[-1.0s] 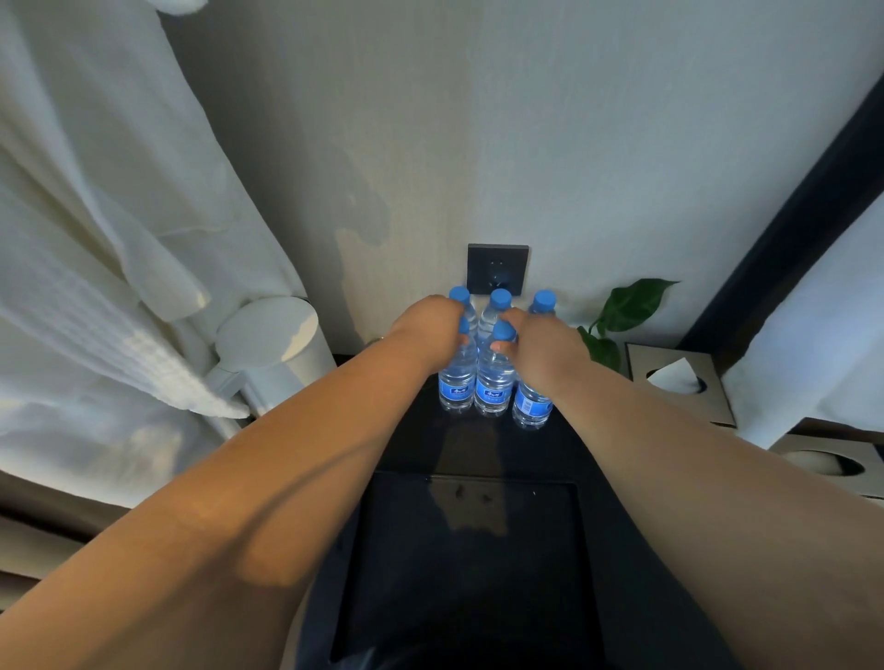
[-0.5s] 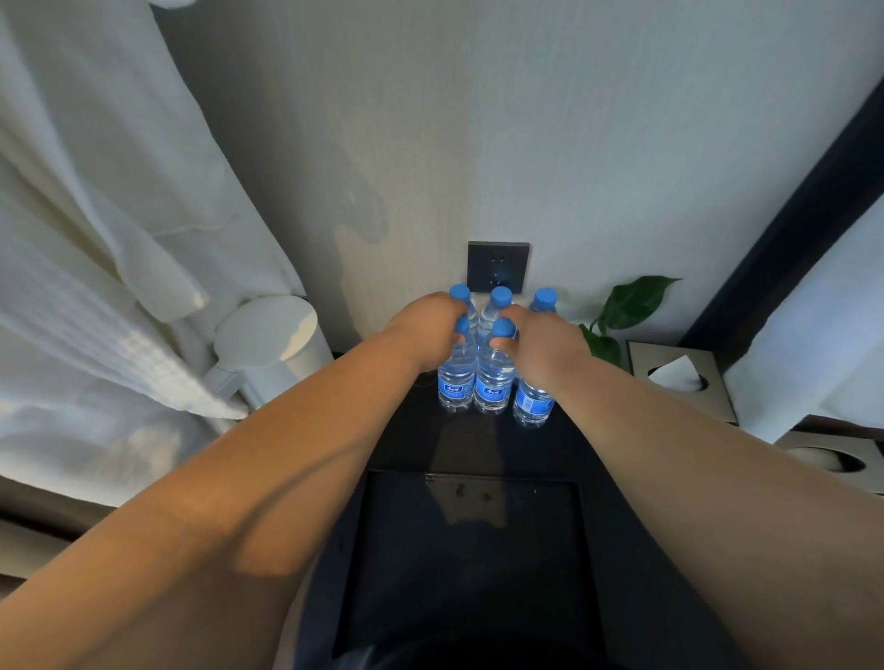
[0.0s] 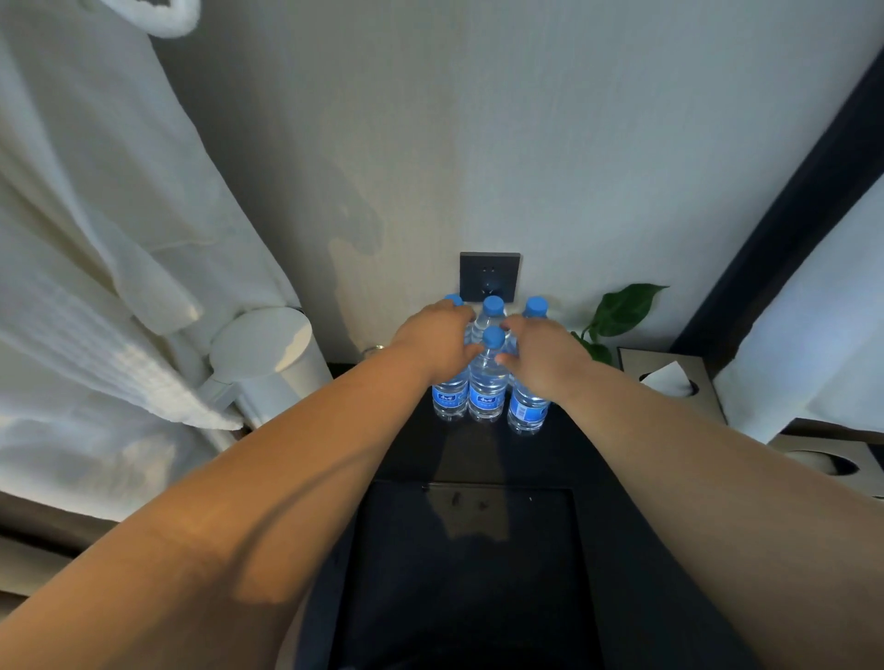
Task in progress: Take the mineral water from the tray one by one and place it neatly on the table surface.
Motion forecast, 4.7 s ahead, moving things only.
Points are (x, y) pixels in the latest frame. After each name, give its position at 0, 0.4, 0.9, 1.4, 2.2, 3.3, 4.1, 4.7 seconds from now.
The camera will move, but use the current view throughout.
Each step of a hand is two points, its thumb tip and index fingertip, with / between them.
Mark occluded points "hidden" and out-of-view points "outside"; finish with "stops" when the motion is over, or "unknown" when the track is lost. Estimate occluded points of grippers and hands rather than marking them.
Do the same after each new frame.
blue-capped water bottle: (528, 401) (534, 393) (528, 387) stops
left hand: (478, 343)/(469, 316) (493, 336)/(501, 318) (488, 351)/(497, 318) (486, 352)/(497, 317) (478, 354)/(496, 314) (478, 341)/(490, 325) (483, 343)/(484, 310) (443, 344)/(444, 328)
right hand: (498, 354)/(501, 327) (529, 356)/(536, 335) (533, 345)/(538, 332) (540, 347)/(535, 328) (525, 343)/(547, 332) (526, 343)/(539, 329) (532, 349)/(540, 319) (538, 354)/(545, 315)

